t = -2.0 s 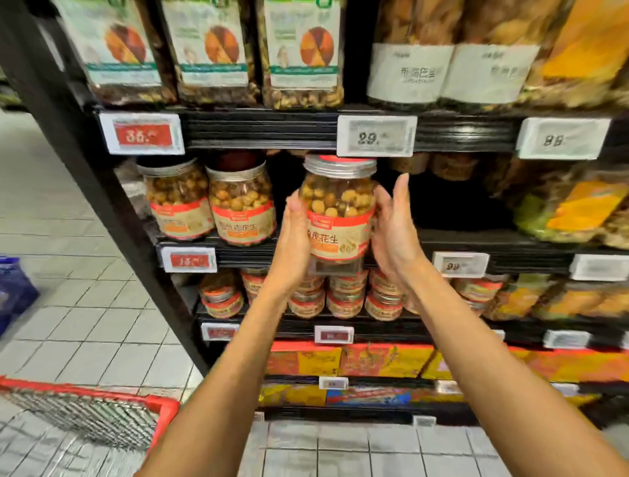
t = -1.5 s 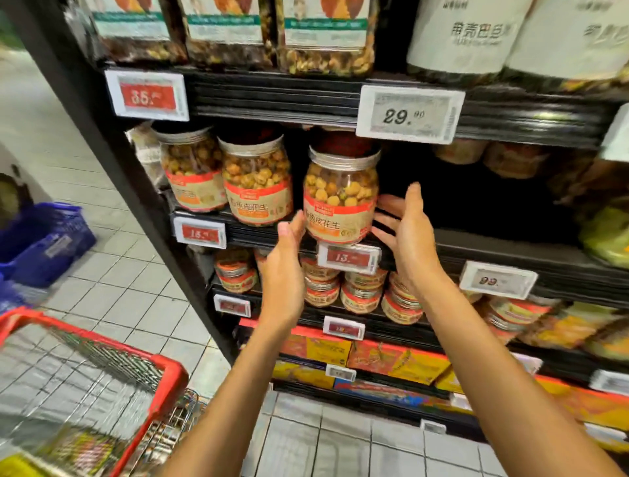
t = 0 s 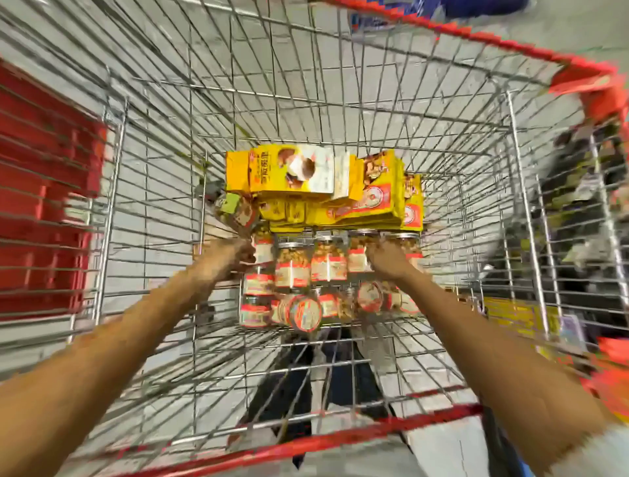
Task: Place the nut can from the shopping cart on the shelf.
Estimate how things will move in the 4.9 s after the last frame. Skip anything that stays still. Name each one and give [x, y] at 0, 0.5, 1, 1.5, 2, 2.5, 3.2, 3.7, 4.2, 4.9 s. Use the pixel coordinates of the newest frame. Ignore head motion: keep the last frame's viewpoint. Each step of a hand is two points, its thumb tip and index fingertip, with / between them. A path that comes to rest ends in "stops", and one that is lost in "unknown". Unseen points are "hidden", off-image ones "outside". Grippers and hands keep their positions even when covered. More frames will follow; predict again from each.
tall peanut jar with red and cream label: [292, 266] [288, 266] [286, 266] [304, 203] outside outside hidden hidden hidden hidden
tall peanut jar with red and cream label: [328, 259] [328, 257] [327, 255] [398, 210] outside hidden hidden hidden hidden hidden

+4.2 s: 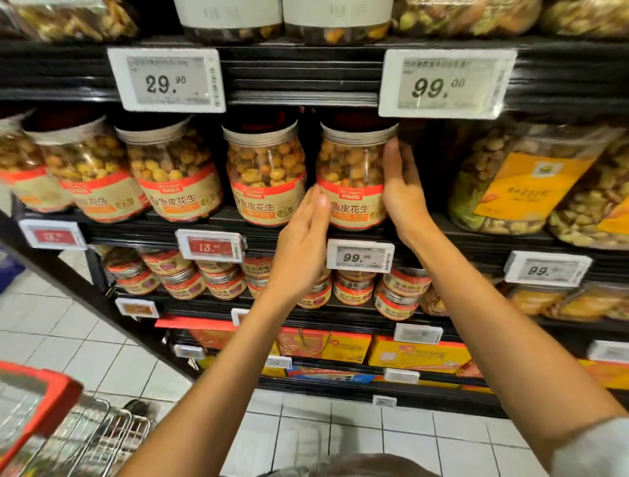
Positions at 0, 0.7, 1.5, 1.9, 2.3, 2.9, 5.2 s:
tall peanut jar with red and cream label: [354, 173] [325, 169] stops
tall peanut jar with red and cream label: outside outside outside outside outside hidden [176, 236]
short cashew can with red and yellow label: outside outside outside outside outside outside [283, 301]
left hand: [325, 197]/[325, 178] [265, 218]/[278, 210] outside outside outside outside [49, 246]/[98, 222]
right hand: [387, 145]/[378, 142] [392, 156]/[374, 158] outside outside outside outside [265, 274]/[238, 269]

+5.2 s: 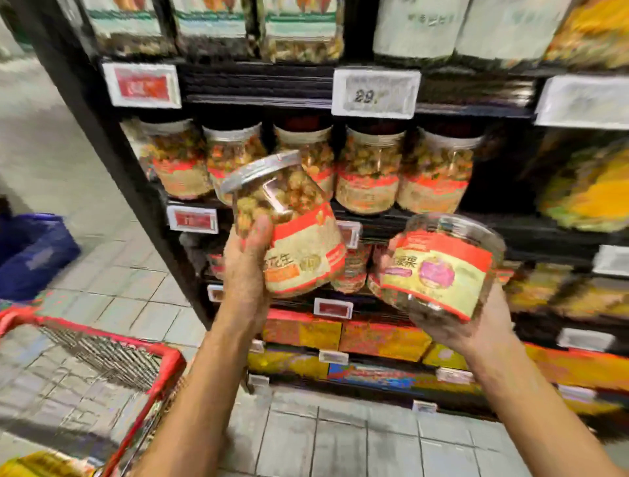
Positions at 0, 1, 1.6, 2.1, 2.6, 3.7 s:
tall peanut jar with red and cream label: [285, 226] [306, 179] [296, 160] [296, 160] [296, 160] hidden
short cashew can with red and yellow label: [440, 269] [415, 240] [397, 248] [313, 317] [221, 306] [224, 236]
left hand: [286, 212]/[278, 203] [303, 198]/[261, 168] [308, 223]/[310, 212] [308, 303]/[303, 281] [215, 287]/[205, 278] [184, 258]/[208, 239]
right hand: [453, 240]/[412, 240] [418, 206]/[389, 207] [417, 220]/[378, 221] [338, 248]/[288, 270] [242, 303]/[233, 294] [235, 260]/[233, 247]

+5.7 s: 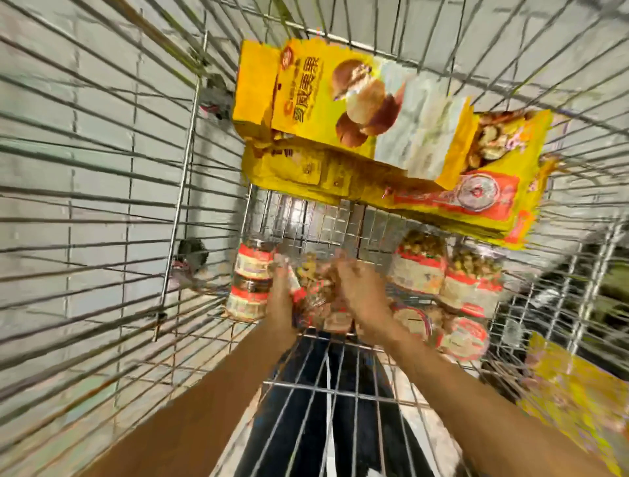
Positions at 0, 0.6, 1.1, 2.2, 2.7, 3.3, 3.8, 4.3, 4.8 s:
short cashew can with red and yellow label: [313, 283] [333, 258] [330, 223] [382, 239] hidden hidden hidden hidden hidden
short cashew can with red and yellow label: [255, 262] [255, 262] [255, 262] [278, 233] hidden hidden outside outside outside
left hand: [288, 252]/[330, 272] [302, 211]/[331, 276] [285, 181]/[335, 191] [282, 230]/[282, 237] unknown
right hand: [331, 251]/[319, 275] [322, 289]/[328, 203] [350, 213]/[342, 198] [391, 204]/[371, 223] unknown

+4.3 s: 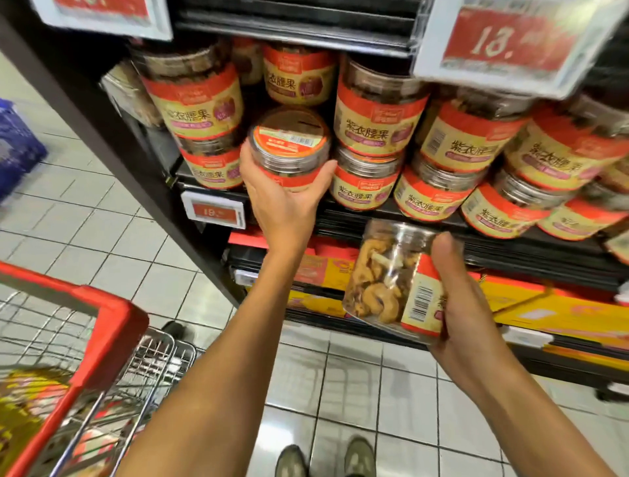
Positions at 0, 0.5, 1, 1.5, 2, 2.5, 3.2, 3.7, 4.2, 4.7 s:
short cashew can with red and yellow label: [403, 281] [382, 238] [366, 233] [261, 187] [278, 106] [276, 102] [231, 59] hidden hidden hidden
short cashew can with red and yellow label: [290, 149] [291, 160] [291, 156] [274, 117] [274, 117] [274, 117] [274, 117] hidden hidden hidden
left hand: [328, 164]/[251, 145] [310, 248]/[294, 205] [312, 230]/[304, 200] [309, 166]/[257, 127] [316, 78]/[266, 69] [272, 173]/[263, 137] [67, 359]/[85, 326] unknown
right hand: [438, 256]/[387, 248] [422, 203]/[383, 204] [397, 193]/[368, 190] [427, 143]/[307, 132] [381, 117]/[317, 105] [363, 120]/[318, 114] [205, 204]/[156, 260] outside outside [43, 448]/outside

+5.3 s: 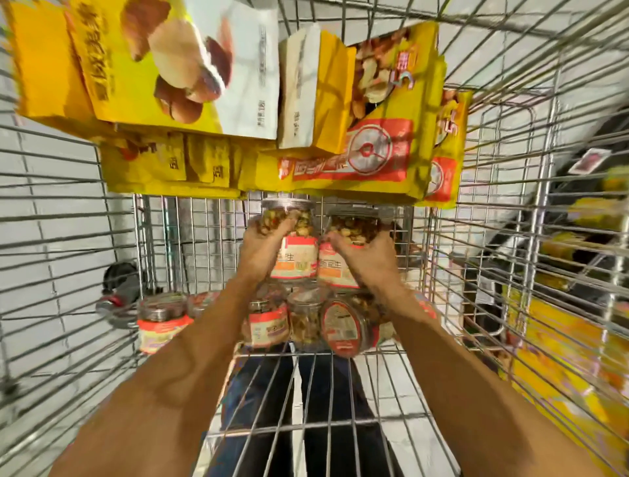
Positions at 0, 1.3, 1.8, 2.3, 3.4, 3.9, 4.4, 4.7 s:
tall peanut jar with red and cream label: [290, 241] [152, 264] hidden hidden hidden hidden hidden hidden
tall peanut jar with red and cream label: [349, 248] [241, 241] hidden hidden hidden hidden hidden hidden
left hand: [292, 218]/[275, 220] [156, 234]/[169, 240] unknown
right hand: [329, 235]/[345, 233] [205, 224]/[241, 237] unknown

